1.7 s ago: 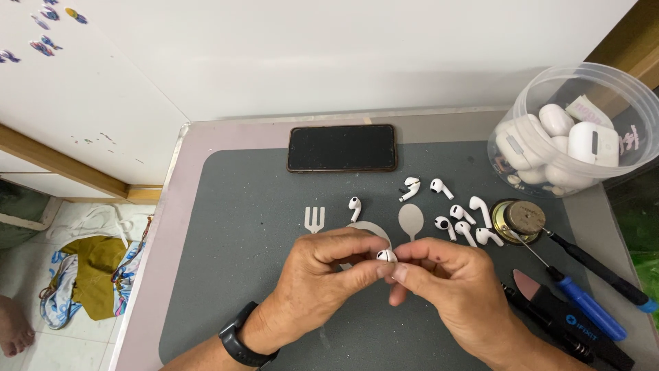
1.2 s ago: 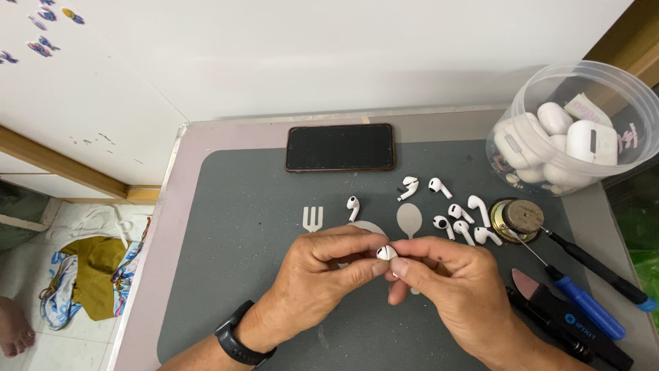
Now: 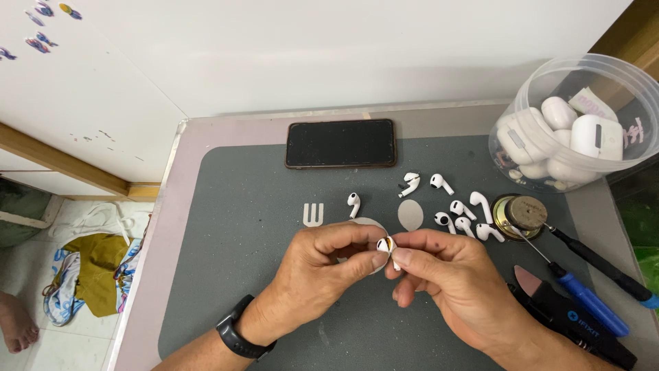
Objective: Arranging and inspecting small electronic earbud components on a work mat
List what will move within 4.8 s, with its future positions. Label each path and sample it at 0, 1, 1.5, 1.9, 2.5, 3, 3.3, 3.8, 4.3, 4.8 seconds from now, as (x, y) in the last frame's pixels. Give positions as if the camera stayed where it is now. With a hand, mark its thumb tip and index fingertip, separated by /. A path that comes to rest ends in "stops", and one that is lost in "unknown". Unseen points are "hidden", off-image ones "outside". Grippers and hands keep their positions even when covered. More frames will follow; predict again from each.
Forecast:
white earbud with black mesh: (389, 247) (388, 259) (395, 257) (395, 258) (392, 255) (399, 256) (396, 260) (397, 256) (397, 247) (386, 257)
left hand: (386, 256)/(391, 249) (384, 270)/(394, 248) (385, 266)/(398, 245) (386, 262)/(404, 244) (383, 246)/(392, 247) (380, 257)/(401, 241) (383, 257)/(396, 252) (384, 253)/(397, 248) (386, 255)/(395, 241) (384, 262)/(389, 258)
right hand: (400, 255)/(387, 247) (394, 268)/(383, 260) (402, 264)/(390, 262) (399, 255)/(399, 277) (400, 260)/(395, 252) (405, 259)/(403, 262) (401, 266)/(400, 293) (398, 261)/(396, 273) (401, 253)/(399, 276) (385, 269)/(387, 288)

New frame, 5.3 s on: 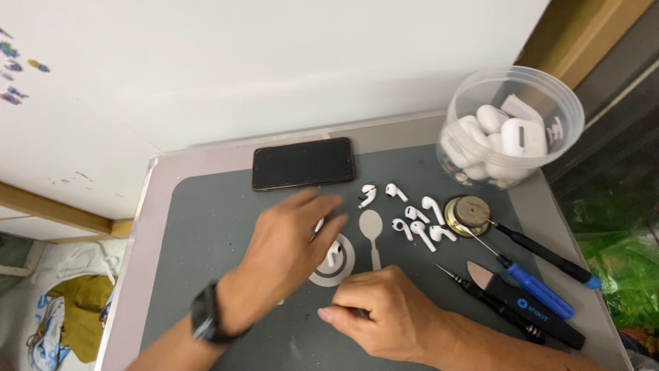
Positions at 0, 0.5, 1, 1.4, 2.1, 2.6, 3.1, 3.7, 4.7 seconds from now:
white earbud with split casing: (368, 195) (347, 189) (345, 236) (343, 281) (345, 281) (343, 283) (347, 278) (344, 283) (342, 286)
left hand: (340, 219)/(340, 203) (351, 191)/(355, 184) (329, 289)/(323, 296) (338, 293)/(352, 275) (325, 287)/(343, 273) (327, 288)/(339, 281) (331, 294)/(346, 269) (330, 304)/(342, 275) (341, 301)/(343, 283)
right hand: (322, 310)/(359, 318) (354, 252)/(359, 239) (324, 299)/(338, 298) (348, 284)/(345, 283) (354, 277)/(354, 303) (352, 276)/(347, 302) (357, 275)/(357, 299) (350, 286)/(350, 289) (348, 283)/(361, 312)

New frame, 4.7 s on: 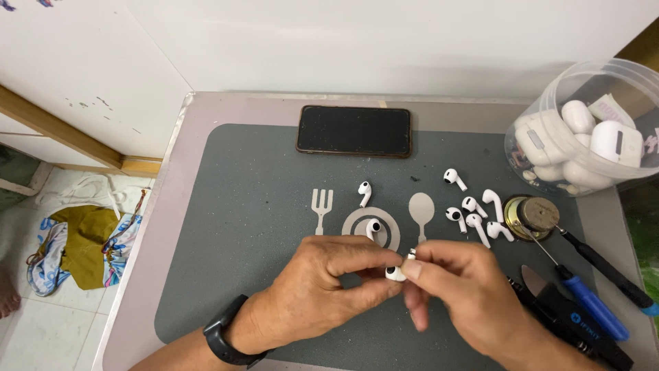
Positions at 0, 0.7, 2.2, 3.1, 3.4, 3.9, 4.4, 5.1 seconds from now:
white earbud with split casing: (399, 270) (402, 264) (402, 269) (405, 258) (405, 263) (406, 262) (410, 276) (397, 289)
left hand: (402, 286)/(407, 268) (388, 264)/(406, 255) (386, 270)/(404, 258) (390, 261)/(406, 249) (395, 275)/(403, 250) (391, 268)/(399, 248) (392, 281)/(411, 263) (387, 298)/(409, 269)
right hand: (403, 267)/(412, 299) (406, 259)/(410, 289) (405, 271)/(410, 300) (411, 254)/(408, 285) (413, 262)/(401, 287) (410, 263)/(411, 300) (416, 283)/(415, 279) (406, 299)/(410, 282)

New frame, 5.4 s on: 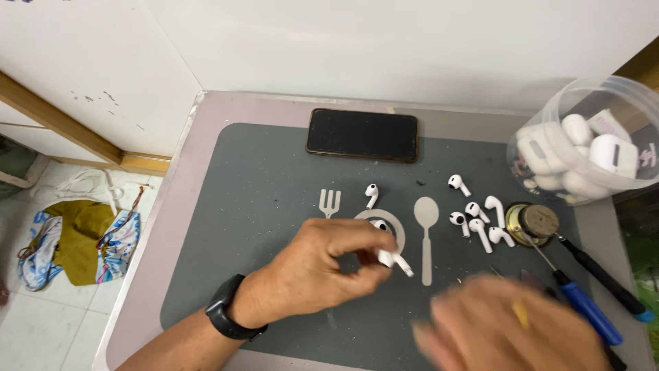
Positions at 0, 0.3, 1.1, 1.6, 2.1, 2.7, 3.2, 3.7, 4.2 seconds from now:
left hand: (388, 266)/(397, 254) (389, 257)/(389, 239) (389, 271)/(389, 252) (392, 268)/(392, 247) (388, 275)/(391, 254) (376, 261)/(410, 240) (387, 261)/(396, 242) stops
right hand: (419, 336)/(447, 339) (468, 337)/(476, 295) (414, 272)/(399, 245) (403, 269)/(396, 256) (403, 273)/(399, 277) (401, 263)/(389, 270) (405, 261)/(398, 249) (406, 261)/(398, 251) (400, 265)/(395, 265)

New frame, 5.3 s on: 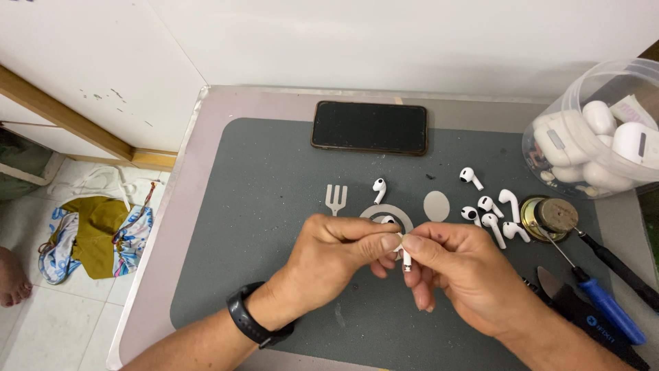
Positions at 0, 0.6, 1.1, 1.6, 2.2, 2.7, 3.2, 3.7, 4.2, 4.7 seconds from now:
white earbud with split casing: (404, 250) (403, 243) (405, 247) (405, 242) (406, 250) (404, 243) (403, 237) (404, 244) (400, 238) (399, 245)
left hand: (394, 242)/(402, 234) (399, 251)/(406, 226) (394, 253)/(407, 235) (402, 253)/(407, 225) (391, 254)/(406, 234) (391, 240)/(405, 229) (393, 224)/(415, 222) (395, 228)/(419, 231) (392, 221)/(412, 224) (394, 225)/(413, 237)
right hand: (406, 241)/(405, 267) (412, 246)/(403, 248) (407, 248)/(402, 259) (412, 245)/(403, 249) (406, 250)/(401, 263) (407, 245)/(400, 249) (409, 234)/(402, 263) (411, 241)/(394, 269) (406, 238)/(398, 270) (405, 262)/(402, 285)

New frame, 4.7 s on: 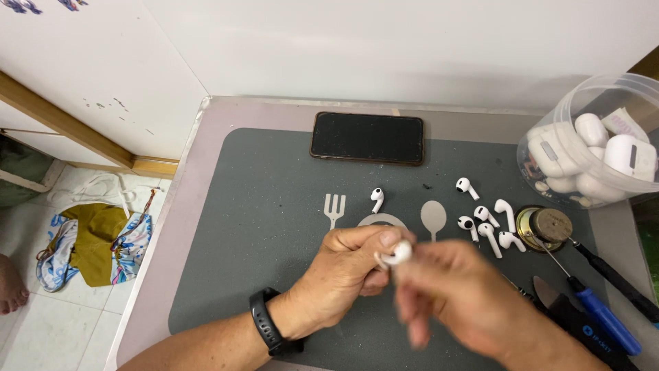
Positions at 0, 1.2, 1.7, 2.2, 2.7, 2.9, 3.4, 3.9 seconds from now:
white earbud with split casing: (398, 254) (429, 186) (381, 272) (378, 253) (390, 252) (393, 264) stops
left hand: (394, 233)/(412, 245) (434, 192)/(442, 180) (372, 264)/(380, 273) (373, 261)/(383, 240) (382, 263)/(388, 243) (380, 269)/(393, 253) (383, 272)/(389, 255) (379, 275)/(393, 251)
right hand: (405, 270)/(402, 293) (382, 280)/(423, 306) (375, 281)/(384, 286) (390, 271)/(373, 270) (420, 254)/(382, 277) (414, 251)/(387, 282) (395, 273)/(384, 291) (396, 269)/(388, 297)

